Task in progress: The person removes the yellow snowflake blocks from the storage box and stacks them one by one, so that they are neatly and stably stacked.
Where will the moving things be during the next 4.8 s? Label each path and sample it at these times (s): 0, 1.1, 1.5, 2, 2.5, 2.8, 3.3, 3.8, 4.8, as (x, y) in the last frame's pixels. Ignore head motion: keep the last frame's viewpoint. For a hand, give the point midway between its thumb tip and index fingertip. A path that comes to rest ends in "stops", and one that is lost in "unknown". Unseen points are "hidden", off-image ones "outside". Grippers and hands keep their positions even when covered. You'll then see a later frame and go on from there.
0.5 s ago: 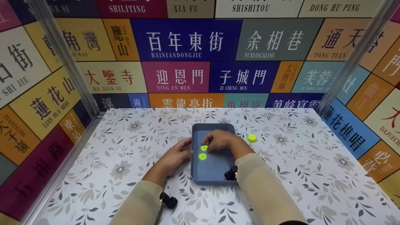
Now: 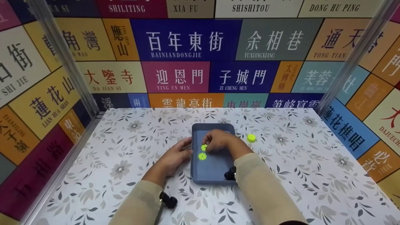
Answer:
yellow snowflake block: (204, 148) (205, 144) (207, 140) (217, 123) (242, 124) (248, 127) (252, 133) (252, 136) hidden
right hand: (210, 146) (210, 143) (210, 138) (222, 121) (246, 121) (252, 123) (258, 130) (257, 132) (240, 124)

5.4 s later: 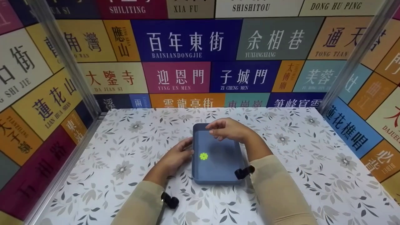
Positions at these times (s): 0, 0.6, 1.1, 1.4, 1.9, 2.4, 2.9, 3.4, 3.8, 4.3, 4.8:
yellow snowflake block: (204, 156) (204, 156) (204, 156) (203, 155) (203, 150) (203, 151) (205, 145) (209, 129) (229, 125) (250, 126) (256, 132)
right hand: (212, 128) (206, 145) (208, 152) (208, 153) (209, 149) (207, 149) (209, 142) (213, 127) (233, 122) (254, 122) (261, 127)

